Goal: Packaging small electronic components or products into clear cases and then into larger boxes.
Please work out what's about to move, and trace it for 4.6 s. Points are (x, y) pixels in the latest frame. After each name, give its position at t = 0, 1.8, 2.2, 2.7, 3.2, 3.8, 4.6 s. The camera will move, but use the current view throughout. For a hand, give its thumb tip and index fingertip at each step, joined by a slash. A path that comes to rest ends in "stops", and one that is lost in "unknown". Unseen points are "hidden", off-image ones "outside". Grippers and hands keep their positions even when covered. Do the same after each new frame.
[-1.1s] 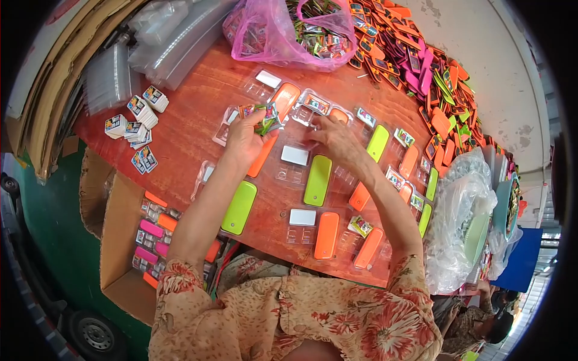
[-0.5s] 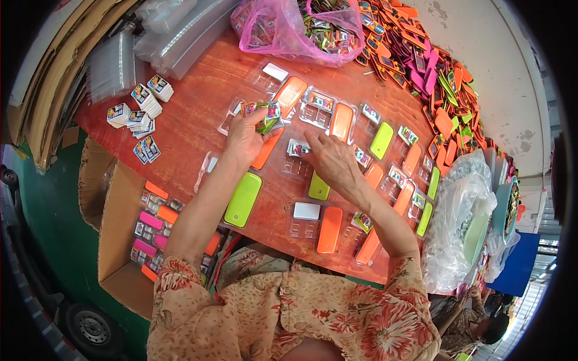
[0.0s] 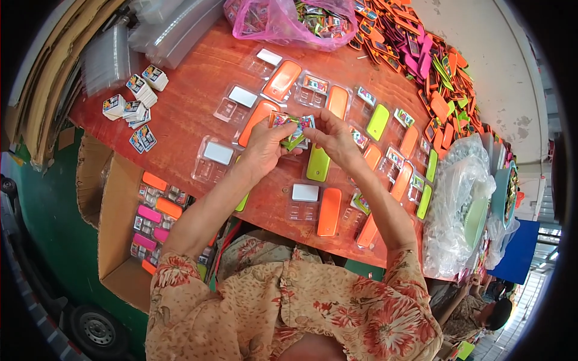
bunch of colorful packets: (288, 129) (207, 130) (220, 105) (222, 101) (223, 72) (246, 50) hidden
small blue-edged packet: (307, 122) (306, 193) stops
small green packet: hidden (211, 128) (252, 81) (242, 92) (247, 94) stops
left hand: (296, 124)/(295, 118) (213, 123)/(218, 120) (229, 101)/(230, 101) (235, 97)/(238, 97) (243, 66)/(242, 76) (251, 50)/(252, 49) (361, 37)/(366, 29)
right hand: (306, 130)/(303, 117) (229, 127)/(225, 119) (267, 79)/(265, 73) (257, 94)/(260, 89) (280, 61)/(282, 51) (272, 65)/(271, 57) (466, 222)/(479, 220)

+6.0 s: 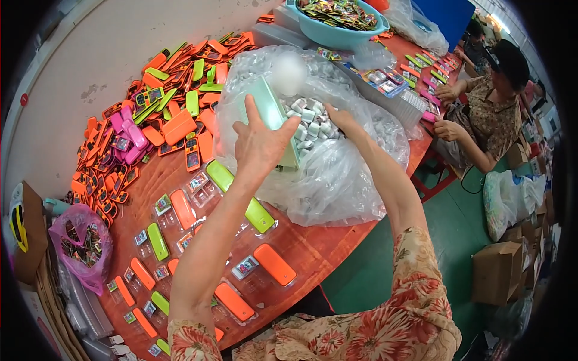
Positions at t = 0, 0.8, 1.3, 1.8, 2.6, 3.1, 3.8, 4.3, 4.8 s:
pale green plastic basket: (271, 122) (255, 131) (261, 129) (265, 128) (246, 140) (245, 142) (205, 185) (194, 198) (192, 207)
large clear bag of small white rolls: (321, 140) (321, 140) (321, 140) (321, 140) (321, 140) (321, 140) (307, 139) (308, 121) (304, 116)
left hand: (299, 122)/(243, 101) (275, 133)/(227, 128) (280, 134)/(232, 123) (286, 134)/(232, 123) (243, 150)/(232, 138) (220, 150)/(241, 135) (169, 200)/(190, 180) (159, 216)/(179, 198) (160, 225)/(180, 207)
right hand: (326, 106)/(336, 118) (255, 110)/(262, 113) (314, 115)/(325, 121) (310, 100)/(314, 105) (250, 130)/(255, 117) (264, 100)/(256, 96) (344, 209)/(341, 182) (361, 144)/(362, 137) (360, 132)/(359, 120)

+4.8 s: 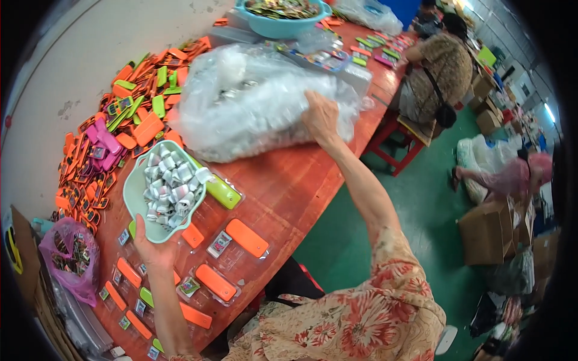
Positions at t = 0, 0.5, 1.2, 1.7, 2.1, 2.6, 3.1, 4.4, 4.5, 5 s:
pale green plastic basket: (165, 190) (167, 207) (174, 204) (176, 209) (179, 247) (196, 260) (187, 254) (185, 262) (185, 261) (182, 258)
large clear bag of small white rolls: (260, 102) (270, 114) stops
left hand: (139, 214)/(156, 197) (138, 234)/(154, 215) (145, 233)/(160, 216) (147, 241)/(160, 223) (156, 276)/(163, 256) (184, 285)/(186, 263) (175, 273)/(175, 254) (169, 281)/(168, 263) stops
right hand: (313, 108)/(310, 97) (336, 171)/(331, 150) (297, 154)/(295, 155) (291, 131)/(283, 125) (286, 127)/(280, 118) (222, 239)/(214, 211) (212, 213)/(206, 208) (223, 194)/(215, 215) (220, 203)/(215, 217) (210, 261)/(210, 255)

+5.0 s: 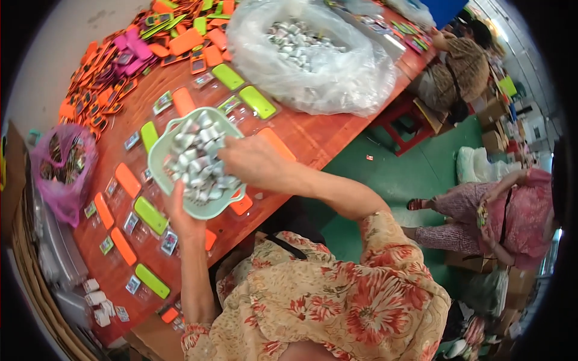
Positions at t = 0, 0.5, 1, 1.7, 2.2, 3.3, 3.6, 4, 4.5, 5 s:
pale green plastic basket: (199, 162) (182, 172) (173, 174) (174, 170) hidden (156, 208) (138, 231) (137, 230) (145, 268) (136, 269)
small white paper roll: hidden (274, 106) (249, 146) hidden hidden hidden hidden hidden hidden hidden
left hand: (180, 182)/(180, 164) (157, 195)/(163, 179) (149, 199)/(156, 184) (150, 195)/(157, 179) unknown
right hand: (232, 167)/(234, 160) (270, 100)/(270, 103) (251, 147)/(252, 143) (240, 165)/(243, 162) (239, 168)/(241, 163) (274, 133)/(268, 125) (276, 125)/(273, 111) (186, 124)/(174, 99) outside (117, 329)/(112, 333)

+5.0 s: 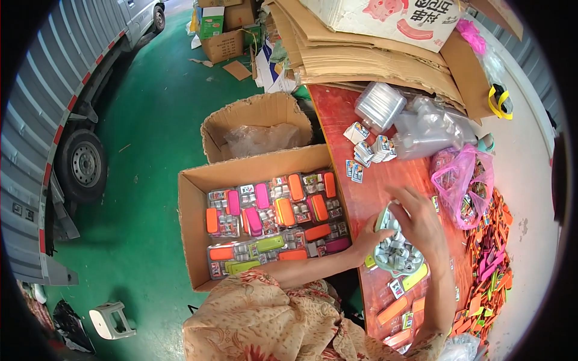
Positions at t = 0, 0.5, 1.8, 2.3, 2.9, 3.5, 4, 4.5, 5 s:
pale green plastic basket: (397, 242) (404, 228) (426, 287) (427, 292) (429, 290) (430, 294) (431, 297) (433, 291) (428, 283)
pair of small white paper rolls: hidden hidden (437, 277) (441, 321) (440, 324) (447, 326) stops
pair of small white paper rolls: hidden hidden hidden hidden hidden hidden hidden (462, 298) (454, 312)
left hand: (394, 232)/(393, 217) (394, 225)/(393, 214) (425, 273)/(428, 271) (427, 276)/(428, 274) (427, 279)/(429, 270) (429, 287)/(431, 272) (432, 294)/(429, 275) (431, 285)/(429, 271) (425, 270)/(427, 262)
right hand: (395, 210)/(394, 193) (406, 250)/(412, 228) (429, 290)/(438, 282) (449, 323)/(449, 321) (449, 326)/(449, 324) (434, 301)/(439, 300) (445, 285)/(449, 285) (464, 296)/(464, 290) (459, 312)/(456, 303)

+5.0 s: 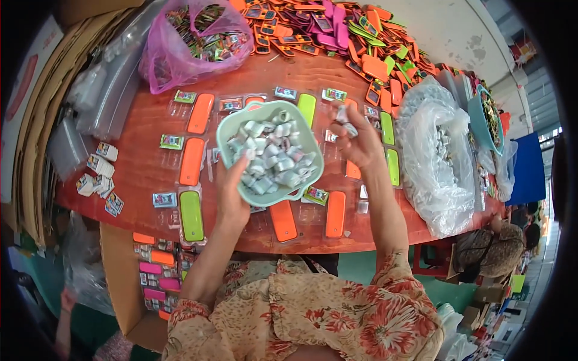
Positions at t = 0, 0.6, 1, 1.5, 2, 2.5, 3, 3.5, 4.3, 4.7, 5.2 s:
pale green plastic basket: (270, 153) (245, 150) (251, 149) (259, 145) (254, 145) (227, 146) (222, 147) (225, 153) (245, 157) (227, 158) (204, 154)
pair of small white paper rolls: (345, 122) (324, 104) (325, 105) stops
small white paper roll: hidden hidden hidden hidden hidden (332, 112) (355, 105) (334, 155) hidden hidden hidden
pair of small white paper rolls: hidden hidden hidden hidden hidden hidden hidden hidden hidden (281, 143) (250, 120)
left hand: (242, 159)/(241, 143) (217, 161)/(216, 147) (226, 160)/(223, 145) (239, 154)/(230, 137) (237, 152)/(227, 136) (204, 158)/(200, 144) (195, 160)/(196, 145) (193, 164)/(196, 150) (230, 163)/(223, 149) (203, 169)/(204, 154) (182, 169)/(180, 156)
right hand: (355, 108)/(339, 107) (328, 97)/(336, 99) (336, 97)/(340, 96) (277, 163)/(274, 146) (278, 152)/(278, 142) (330, 120)/(326, 112) (354, 106)/(359, 104) (340, 156)/(339, 149) (296, 176)/(293, 158) (286, 131)/(282, 130) (258, 117)/(250, 108)

